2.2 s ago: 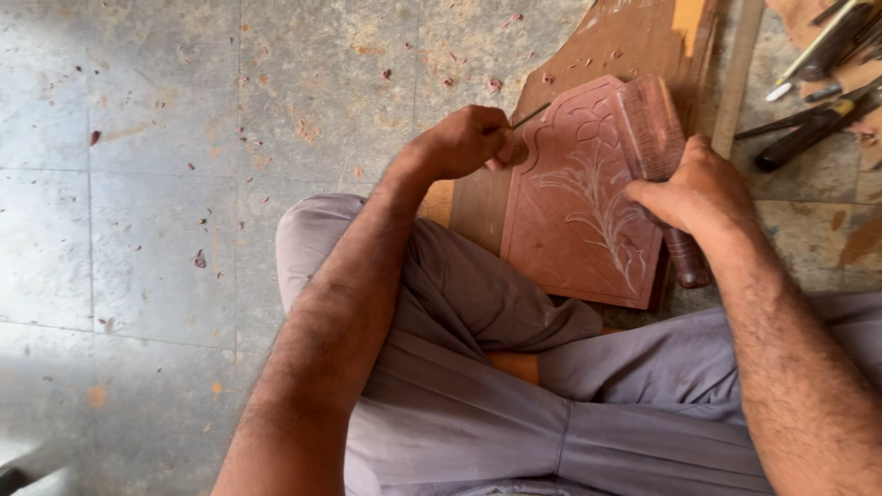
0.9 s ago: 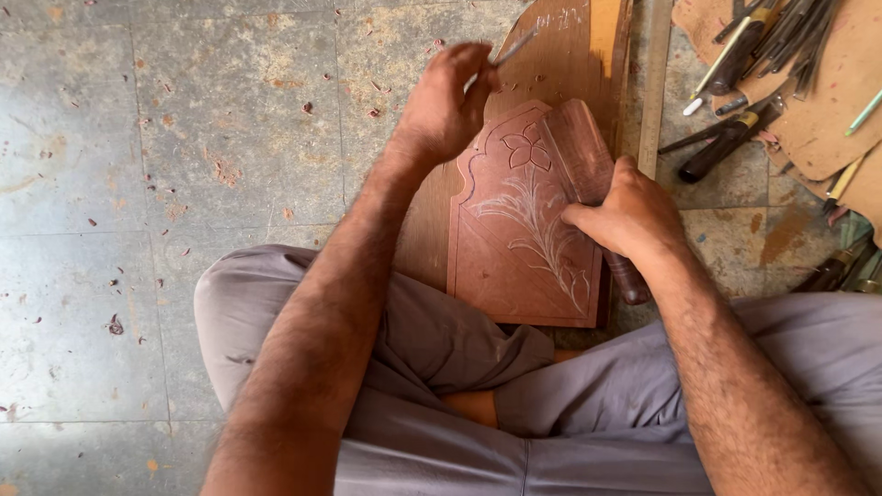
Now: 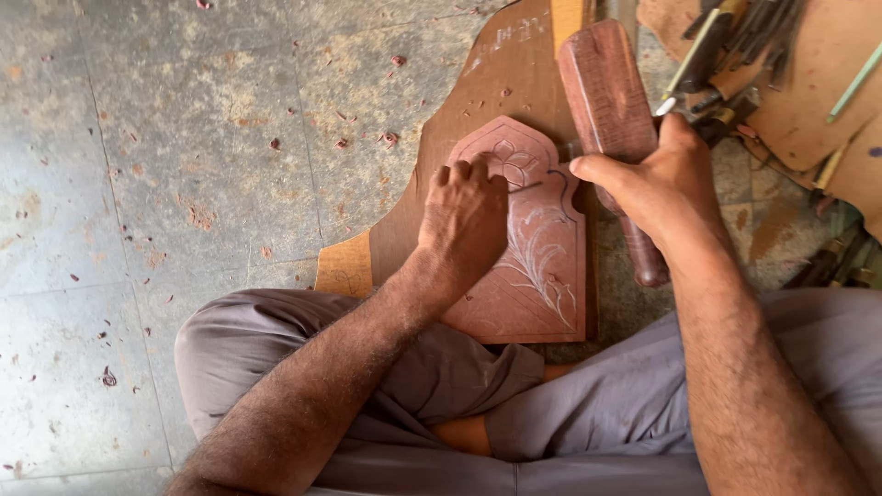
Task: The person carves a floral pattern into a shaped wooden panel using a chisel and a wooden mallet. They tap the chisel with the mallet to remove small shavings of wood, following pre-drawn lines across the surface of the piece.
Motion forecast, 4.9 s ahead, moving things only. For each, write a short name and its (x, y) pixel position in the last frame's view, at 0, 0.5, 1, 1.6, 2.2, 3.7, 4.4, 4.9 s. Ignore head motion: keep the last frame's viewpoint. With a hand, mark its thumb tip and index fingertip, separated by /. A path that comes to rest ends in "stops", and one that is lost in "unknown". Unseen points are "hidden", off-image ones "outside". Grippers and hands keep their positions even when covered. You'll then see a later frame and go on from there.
wooden mallet: (619, 142) (678, 107) (670, 94) (665, 83) (724, 98) (697, 119) (680, 148) (747, 191)
thin metal chisel: (513, 190) (463, 171) (514, 97) (508, 77) (342, 108) (532, 201) hidden hidden
left hand: (482, 202)/(482, 190) (461, 158)/(476, 162) (521, 125)/(514, 102) (503, 106)/(510, 102) (351, 118)/(372, 119) (525, 220)/(513, 200) outside outside
right hand: (584, 165)/(620, 134) (632, 135)/(687, 85) (631, 134)/(679, 71) (629, 129)/(671, 75) (675, 136)/(727, 80) (650, 166)/(695, 119) (636, 178)/(677, 143) unknown

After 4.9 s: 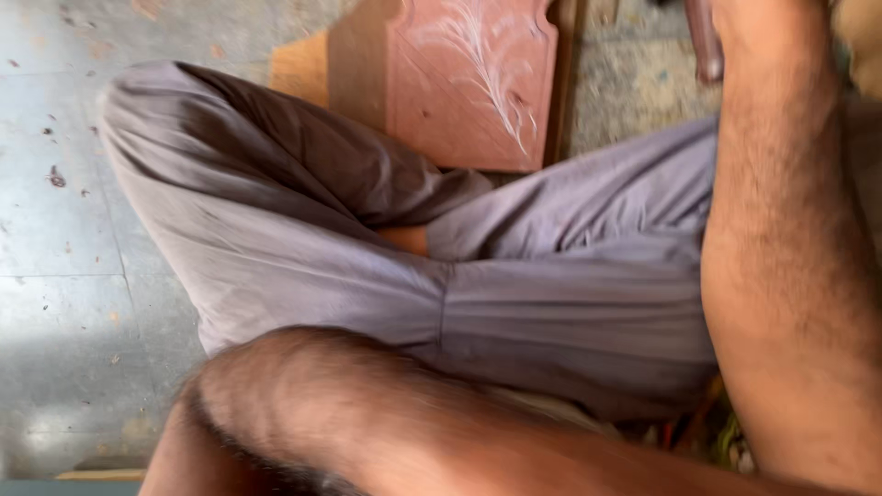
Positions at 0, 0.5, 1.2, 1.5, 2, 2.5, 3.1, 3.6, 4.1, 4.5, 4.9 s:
wooden mallet: outside (730, 18) outside outside outside outside outside outside outside outside outside
left hand: (552, 435)/(635, 461) (475, 82)/(494, 96) outside outside outside outside outside outside outside outside outside

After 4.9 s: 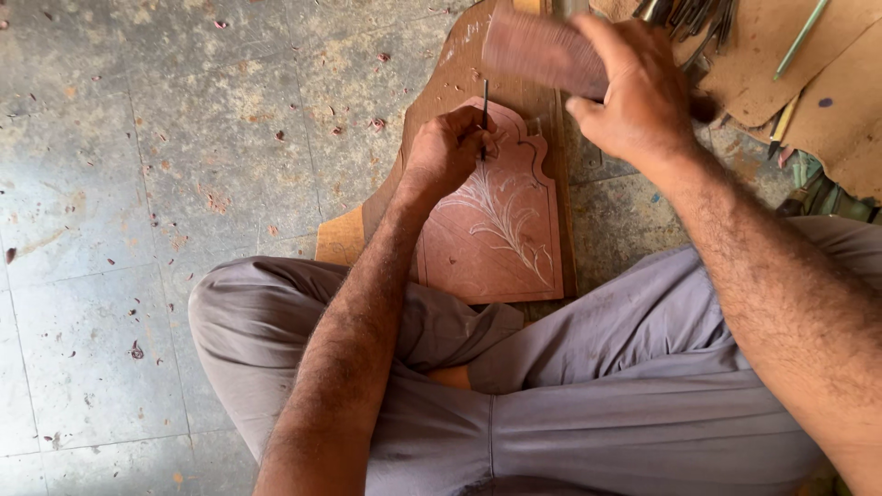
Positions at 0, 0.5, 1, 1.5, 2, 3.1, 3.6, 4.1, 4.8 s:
wooden mallet: (579, 65) (570, 64) (582, 67) (581, 62) (580, 55) (563, 60) (553, 58) (575, 70) (562, 50)
thin metal chisel: (484, 120) (483, 120) (484, 122) (484, 123) (485, 122) (484, 127) (479, 129) (427, 156) (459, 113)
left hand: (481, 132)/(489, 130) (481, 132)/(488, 131) (482, 136)/(487, 135) (483, 134)/(490, 137) (485, 137)/(493, 140) (486, 141)/(494, 143) (483, 146)/(490, 147) (434, 164)/(440, 163) (465, 128)/(465, 118)
right hand: (568, 105)/(585, 11) (559, 107)/(577, 15) (558, 109)/(579, 16) (553, 103)/(581, 11) (555, 97)/(576, 2) (558, 103)/(568, 12) (557, 106)/(565, 17) (579, 114)/(576, 32) (559, 94)/(564, 8)

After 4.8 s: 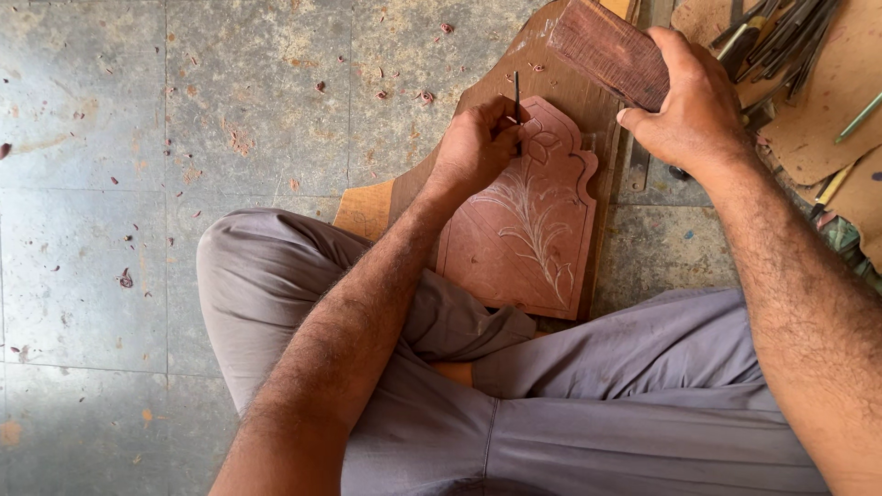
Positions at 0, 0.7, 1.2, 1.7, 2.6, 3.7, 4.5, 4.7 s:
wooden mallet: (638, 72) (650, 50) (631, 47) (635, 47) (625, 61) (618, 50) (622, 89) (623, 93)
thin metal chisel: (517, 113) (524, 114) (530, 116) (530, 119) (530, 122) (528, 126) (497, 121) (455, 114)
left hand: (520, 130)/(521, 120) (527, 130)/(528, 120) (525, 131)/(531, 127) (526, 135)/(531, 128) (530, 139)/(532, 135) (529, 146)/(529, 140) (506, 142)/(509, 142) (468, 119)/(469, 128)
right hand: (623, 115)/(653, 29) (615, 85)/outside (614, 92)/outside (607, 94)/outside (616, 102)/(629, 5) (623, 102)/(621, 18) (622, 134)/(625, 55) (629, 140)/(638, 72)

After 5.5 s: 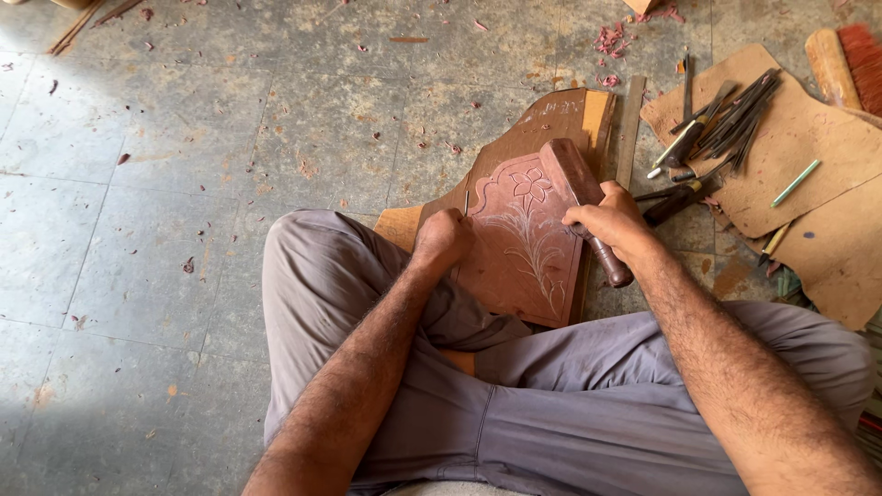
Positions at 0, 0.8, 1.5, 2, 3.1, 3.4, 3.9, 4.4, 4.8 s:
wooden mallet: (584, 204) (627, 166) (611, 182) (577, 184) (568, 177) (569, 176) (560, 179) (553, 176) (570, 165)
thin metal chisel: (464, 211) (455, 183) (490, 208) (487, 210) hidden hidden hidden hidden hidden
left hand: (471, 221)/(464, 225) (460, 185)/(458, 192) (501, 204)/(491, 207) (495, 203)/(495, 200) (511, 207)/(509, 217) (514, 207)/(511, 210) (510, 211)/(512, 214) (509, 212)/(512, 208) (511, 210)/(511, 205)
right hand: (568, 221)/(585, 198) (608, 193)/(626, 166) (593, 208)/(620, 167) (564, 203)/(589, 152) (552, 183)/(527, 165) (558, 188)/(537, 162) (542, 193)/(525, 168) (542, 186)/(520, 162) (534, 195)/(515, 160)

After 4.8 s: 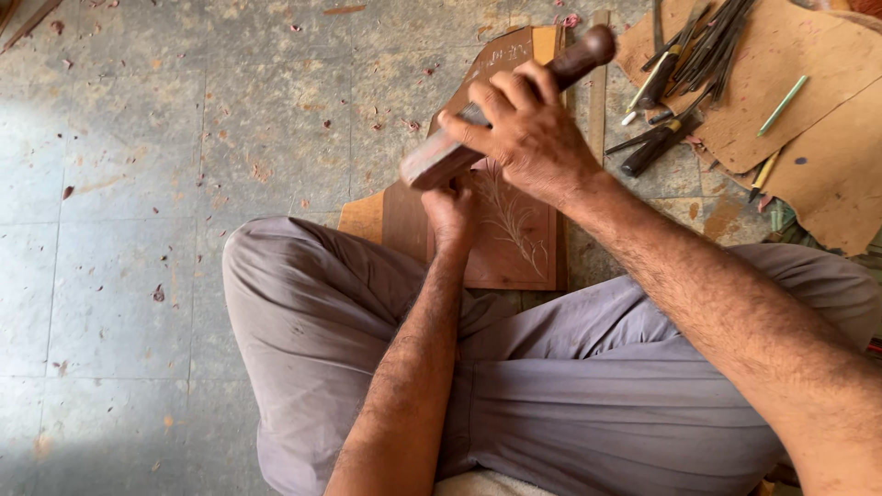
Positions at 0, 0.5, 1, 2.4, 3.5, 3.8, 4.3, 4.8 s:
wooden mallet: (503, 110) (498, 99) (490, 98) (487, 89) (561, 98) (553, 91) (521, 91) (474, 71)
thin metal chisel: hidden (464, 168) (459, 164) (465, 160) (483, 165) (443, 165) (440, 160) (453, 165)
left hand: (461, 169)/(461, 164) (467, 166)/(469, 159) (470, 163)/(471, 156) (478, 163)/(482, 161) (483, 186)/(480, 177) (449, 182)/(443, 182) (447, 162)/(445, 157) (461, 164)/(459, 162)
right hand: (474, 150)/(443, 116) (480, 121)/(437, 100) (484, 113)/(438, 89) (502, 98)/(468, 63) (554, 138)/(570, 67) (548, 131)/(564, 58) (527, 124)/(503, 63) (488, 94)/(465, 37)

